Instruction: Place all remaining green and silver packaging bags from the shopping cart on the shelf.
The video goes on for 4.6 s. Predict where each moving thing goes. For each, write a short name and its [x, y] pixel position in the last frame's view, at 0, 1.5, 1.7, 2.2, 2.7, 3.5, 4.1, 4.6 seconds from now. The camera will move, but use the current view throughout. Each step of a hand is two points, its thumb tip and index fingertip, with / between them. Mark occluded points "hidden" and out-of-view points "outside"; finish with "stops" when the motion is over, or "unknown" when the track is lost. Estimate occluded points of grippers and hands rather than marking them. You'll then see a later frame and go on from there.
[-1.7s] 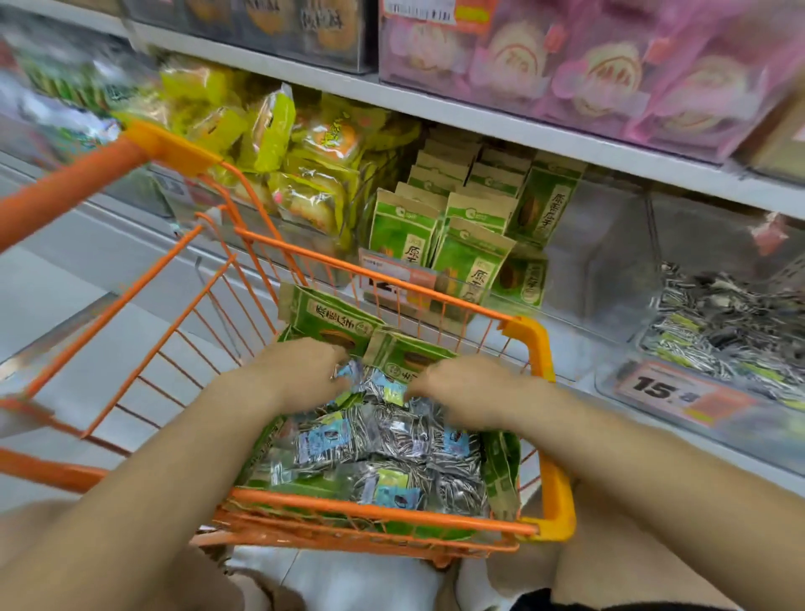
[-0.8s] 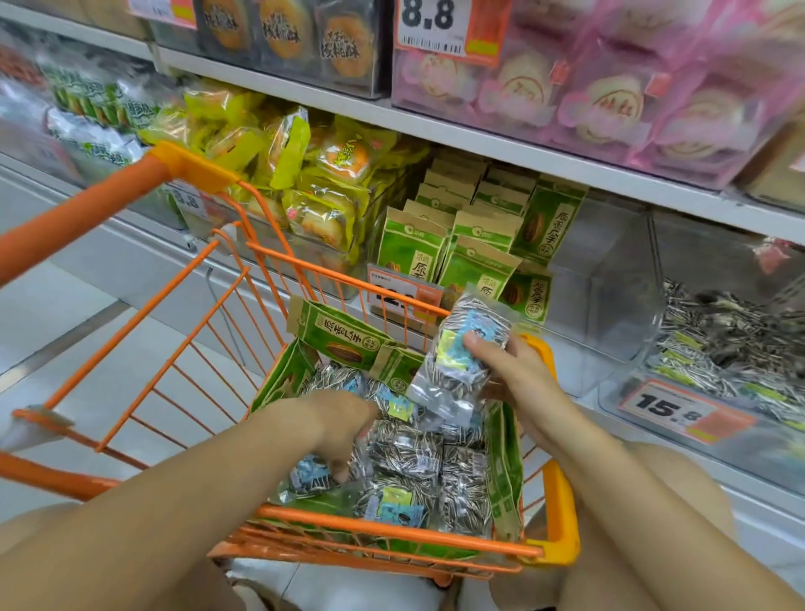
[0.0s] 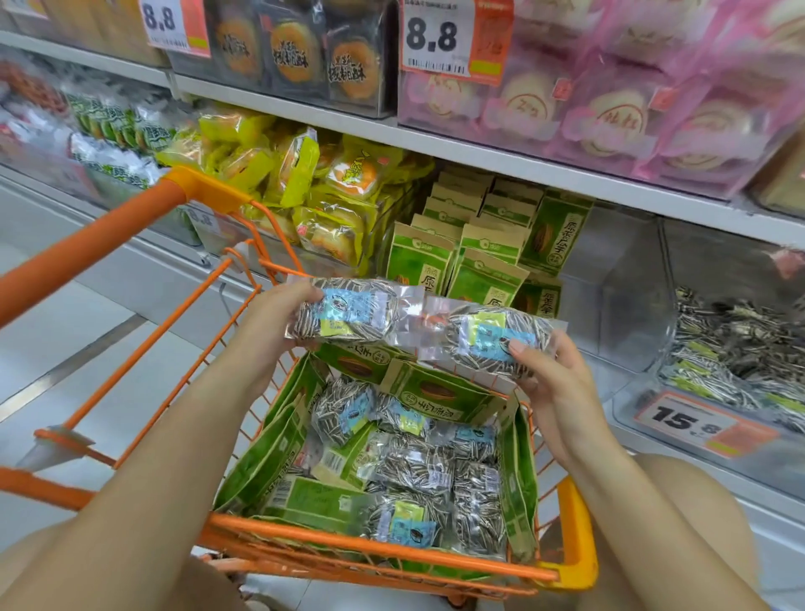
silver seed bag with blue label: [491, 340] [490, 323] [506, 320] [733, 333] outside [698, 283] stops
silver seed bag with blue label: [352, 312] [471, 312] [500, 312] [763, 334] outside [697, 290] [697, 282] [703, 283]
left hand: [326, 289]/[325, 293] [476, 327]/[458, 280] [515, 317]/[482, 261] [766, 337]/[716, 280] [737, 369]/[703, 300] [658, 362]/[610, 359] [661, 363]/[615, 369] [607, 370]/[591, 338]
right hand: [512, 351]/[520, 339] [510, 327]/[499, 319] [503, 330]/[501, 317] [734, 383]/[717, 347] outside [708, 305]/[727, 245] [706, 294]/[781, 260] [724, 317]/[713, 285]

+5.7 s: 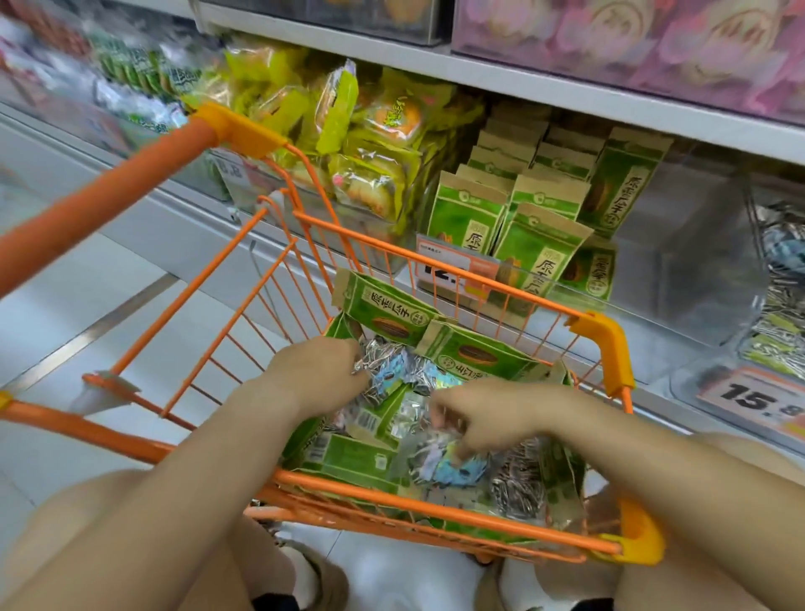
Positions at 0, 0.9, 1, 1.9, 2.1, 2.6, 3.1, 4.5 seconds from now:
silver seed bag with blue label: [448, 462] [477, 314] [483, 310] [522, 287] [507, 284] [541, 247] [662, 245] [795, 283]
silver seed bag with blue label: [384, 367] [381, 377] [372, 379] [406, 216] [466, 282] [512, 247] [663, 239] outside
left hand: [370, 363]/[357, 352] [382, 374]/[357, 363] [380, 363]/[364, 352] [378, 211]/[376, 220] [437, 296]/[448, 262] [499, 274]/[494, 230] [660, 272]/[684, 218] [699, 341]/[645, 345]
right hand: [446, 460]/[438, 427] [485, 302]/[498, 264] [492, 299]/[510, 257] [537, 282]/[561, 241] [513, 281]/[531, 244] [547, 264]/[550, 238] [622, 264]/[635, 221] [790, 311]/outside

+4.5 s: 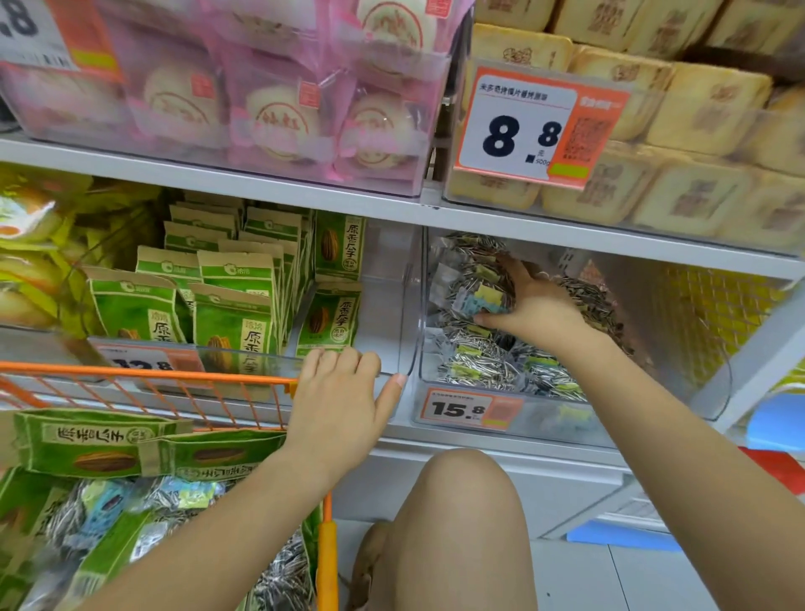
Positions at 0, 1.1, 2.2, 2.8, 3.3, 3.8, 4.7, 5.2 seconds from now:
green sunflower seed bag: [91, 443] [91, 443] [94, 445] [104, 436] [63, 436] outside [31, 461] [42, 515]
green sunflower seed bag: [214, 454] [214, 454] [180, 457] [181, 481] [153, 408] [152, 416] [134, 374] [112, 466]
left hand: [395, 374]/[368, 385] [397, 372]/[374, 380] [12, 444]/[29, 431] outside outside outside outside [32, 418]/outside
right hand: [473, 318]/[499, 253] [489, 305]/[516, 285] [174, 484]/[160, 446] [159, 460]/[171, 456] [164, 397]/[164, 403] [158, 395]/[160, 408] [161, 343]/[145, 362] [1, 395]/[23, 411]

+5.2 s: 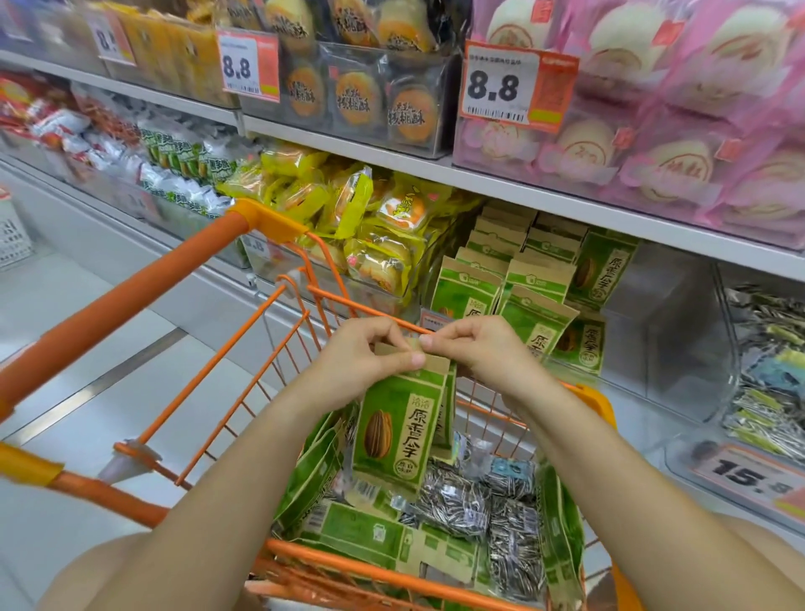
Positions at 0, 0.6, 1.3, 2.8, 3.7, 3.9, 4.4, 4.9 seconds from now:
green sunflower seed bag: [399, 426] [388, 376] [549, 343] [590, 337] [593, 334] [610, 302] [606, 287] [606, 284]
green sunflower seed bag: [440, 409] [398, 380] [555, 348] [597, 340] [601, 337] [621, 307] [614, 287] [612, 281]
green sunflower seed bag: [580, 341] [580, 341] [580, 341] [580, 341] [602, 310] [628, 302] [623, 282] hidden
left hand: [423, 358]/[409, 360] [371, 286]/[351, 284] [497, 287]/[508, 302] [520, 358]/[499, 324] [520, 359]/[499, 328] [518, 360]/[499, 330] [515, 359]/[499, 335] [515, 360]/[500, 337]
right hand: [415, 337]/[421, 352] [399, 390]/[396, 364] [507, 337]/[499, 329] [565, 334]/[566, 337] [566, 331]/[564, 334] [579, 297]/[620, 295] [574, 301]/[625, 283] [578, 304]/[614, 280]

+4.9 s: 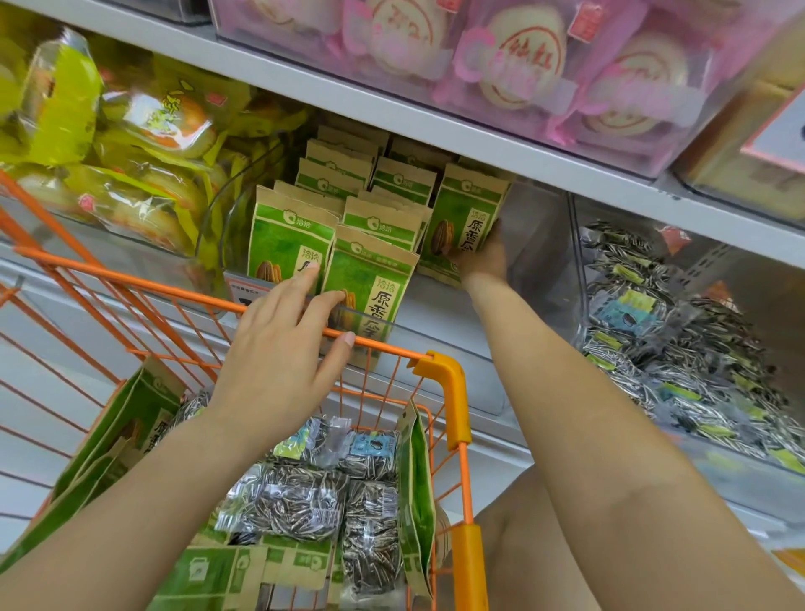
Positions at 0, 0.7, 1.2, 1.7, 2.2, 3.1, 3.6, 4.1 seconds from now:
green sunflower seed bag: [415, 498] [415, 498] [415, 498] [414, 538] [321, 513] [243, 409] [272, 375] [288, 385]
green sunflower seed bag: [69, 504] [69, 504] [69, 504] [69, 504] [79, 530] [106, 489] [105, 456] [229, 382]
left hand: [348, 333]/[338, 301] [348, 332]/[338, 299] [269, 272]/[283, 276] [143, 414]/[140, 417] [146, 436]/[126, 448] [93, 476]/[68, 496] [102, 420]/[62, 432] [176, 312]/[161, 287]
right hand: [442, 249]/[480, 220] [492, 227]/[515, 212] [403, 328]/[376, 319] [430, 530]/[398, 478] [301, 470]/[313, 490] [242, 379]/[245, 394] [276, 350]/[281, 347] [287, 349]/[283, 347]

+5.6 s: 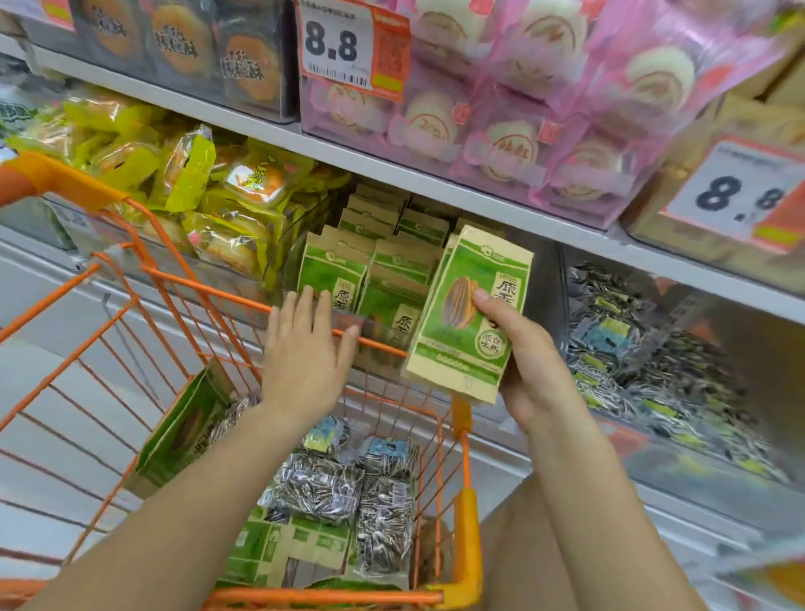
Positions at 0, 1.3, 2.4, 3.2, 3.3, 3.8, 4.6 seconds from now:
green sunflower seed bag: [472, 314] [460, 290] [462, 305] stops
green sunflower seed bag: [455, 314] [463, 280] [462, 301] [462, 301] [462, 301] [462, 301] hidden
silver seed bag with blue label: [314, 486] [314, 486] [309, 469] [379, 337] [389, 331] [393, 313] [471, 306]
silver seed bag with blue label: [324, 435] [324, 435] [324, 435] [324, 458] [315, 451] [335, 305] [455, 296]
left hand: [352, 321]/[323, 289] [349, 328]/[327, 292] [221, 382]/[209, 397] [310, 485]/[312, 423] [308, 484]/[291, 452] [375, 309]/[346, 311] [463, 283]/[443, 272]
right hand: [469, 297]/[456, 299] [466, 295]/[486, 280] [290, 492]/[299, 458] [375, 341]/[376, 319] [384, 332]/[392, 314] [374, 312]/[404, 289] [468, 306]/[477, 281]

